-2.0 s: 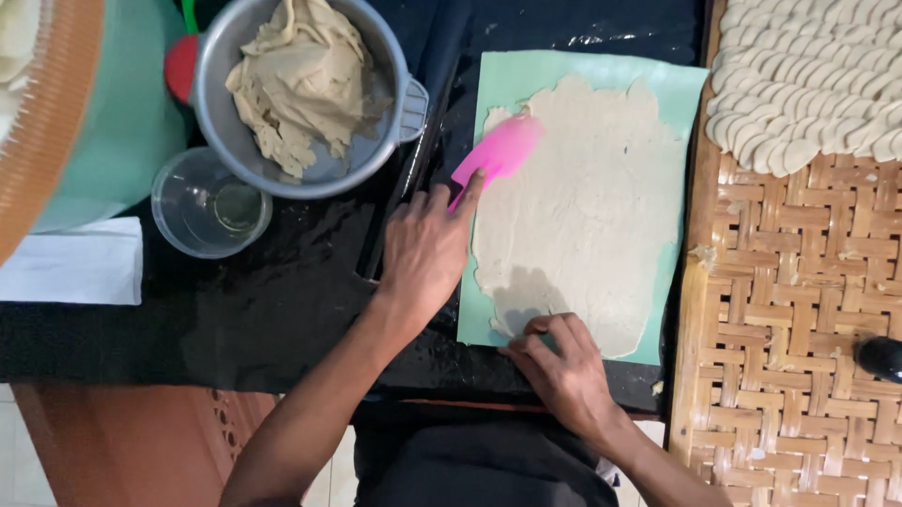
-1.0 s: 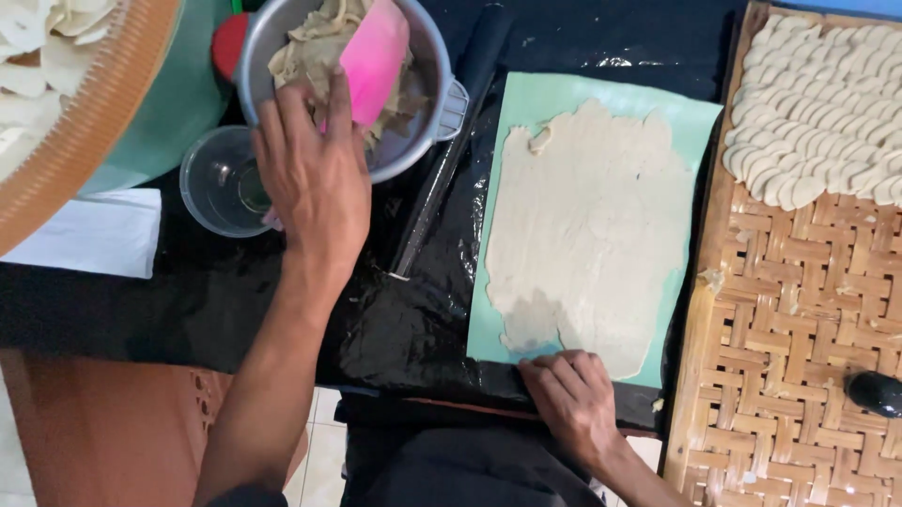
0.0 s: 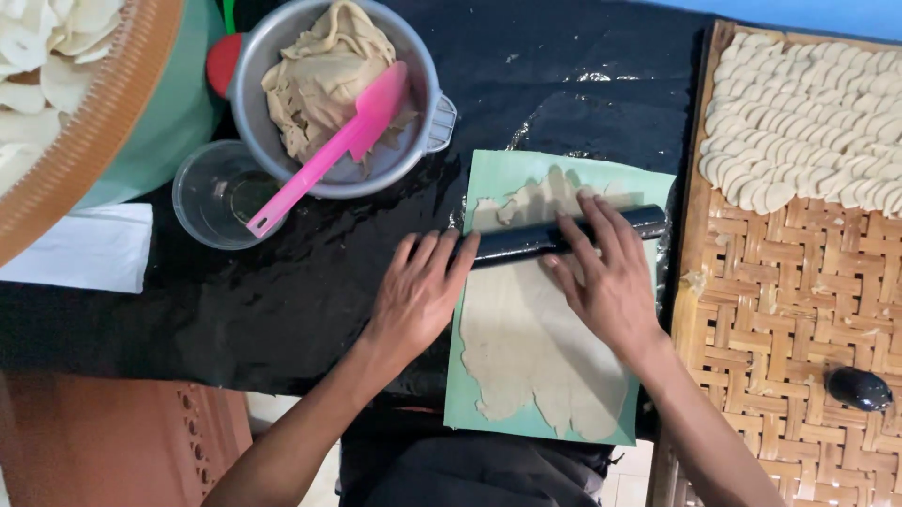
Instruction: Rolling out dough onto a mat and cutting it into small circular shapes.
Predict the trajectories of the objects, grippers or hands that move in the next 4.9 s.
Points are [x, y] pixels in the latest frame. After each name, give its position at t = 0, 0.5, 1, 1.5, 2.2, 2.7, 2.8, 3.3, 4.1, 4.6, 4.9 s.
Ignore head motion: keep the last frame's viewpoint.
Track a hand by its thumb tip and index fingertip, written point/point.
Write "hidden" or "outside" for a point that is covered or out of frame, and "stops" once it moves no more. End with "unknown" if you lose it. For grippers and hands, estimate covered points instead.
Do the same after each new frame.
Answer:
black rolling pin: [533, 241] [517, 201] [524, 161] [516, 211] [465, 86] [447, 116] [449, 120] [437, 114] stops
light green mat: [555, 297] [555, 297] [555, 297] [555, 297] [555, 297] [550, 294] [551, 294] [577, 271] [552, 272] [546, 278] [559, 278]
flat sheet of dough: [550, 303] [550, 303] [550, 303] [550, 303] [550, 303] [549, 299] [551, 300] [576, 276] [552, 274] [547, 282] [556, 279]
small black round cutter: [858, 389] [858, 389] [858, 389] [858, 389] [858, 389] [858, 389] [858, 389] [858, 389] [813, 361] [785, 343] [666, 275]
left hand: [456, 274]/[473, 236] [498, 207]/[468, 147] [492, 197]/[476, 148] [491, 238]/[483, 183] [448, 206]/[404, 166] [440, 208]/[405, 169] [433, 209]/[397, 168] [479, 234]/[469, 200] [467, 149]/[474, 132] [469, 145]/[476, 138] [479, 146]/[484, 139]
right hand: [551, 259]/[565, 215] [530, 168]/[546, 117] [565, 74]/[586, 31] [532, 197]/[549, 139] [721, 186]/[733, 149] [675, 181]/[675, 162] [677, 178]/[675, 163] [390, 173]/[374, 132] [819, 353]/[879, 344] [787, 340]/[844, 337] [666, 266]/[687, 269]

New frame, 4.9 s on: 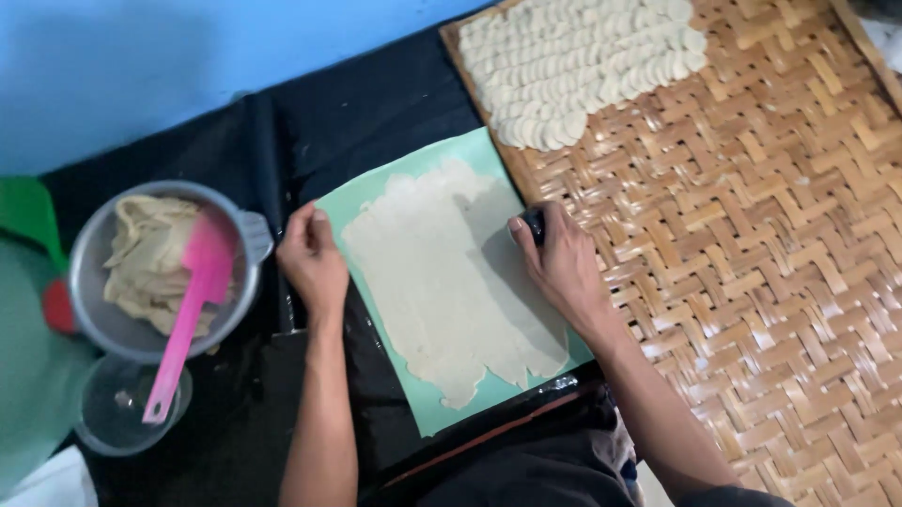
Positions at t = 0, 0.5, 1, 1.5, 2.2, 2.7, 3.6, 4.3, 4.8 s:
small black round cutter: [534, 225] [370, 239] [355, 236] [360, 232] [384, 218] [386, 214] [411, 201] [443, 178] [442, 184]
left hand: [319, 214]/[322, 205] [308, 217]/[305, 193] stops
right hand: [514, 222]/[538, 213] [364, 259]/[367, 213] [351, 256]/[356, 219] [351, 250]/[365, 221] [377, 239]/[392, 205] [367, 232]/[393, 210] [396, 215]/[422, 189] [425, 193]/[451, 167] [422, 196]/[451, 179]

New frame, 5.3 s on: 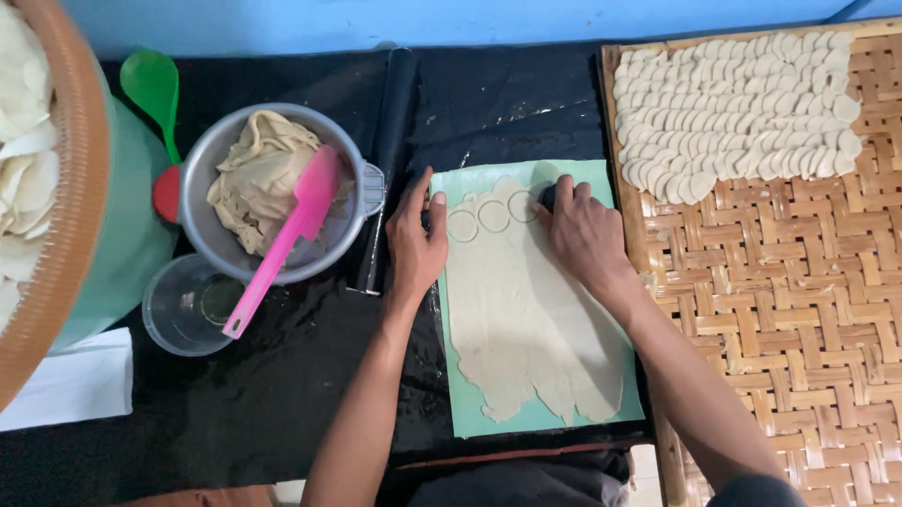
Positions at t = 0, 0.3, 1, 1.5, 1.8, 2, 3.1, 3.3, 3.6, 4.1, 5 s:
small black round cutter: [552, 199] [552, 198] [472, 253] [461, 254] [460, 254] [460, 251] [491, 245] [491, 242] [532, 238] [526, 233] [563, 231]
left hand: [439, 196]/[430, 169] [439, 196]/[430, 170] [414, 194]/[420, 160] [421, 195]/[422, 162] [424, 195]/[423, 163] stops
right hand: [536, 203]/[570, 190] [535, 207]/[568, 196] [458, 269]/[483, 236] [448, 265]/[474, 243] [447, 268]/[472, 244] [447, 265]/[475, 241] [476, 255]/[505, 236] [473, 251]/[505, 231] [513, 251]/[544, 226] [509, 243]/[543, 229] [544, 235]/[579, 223]

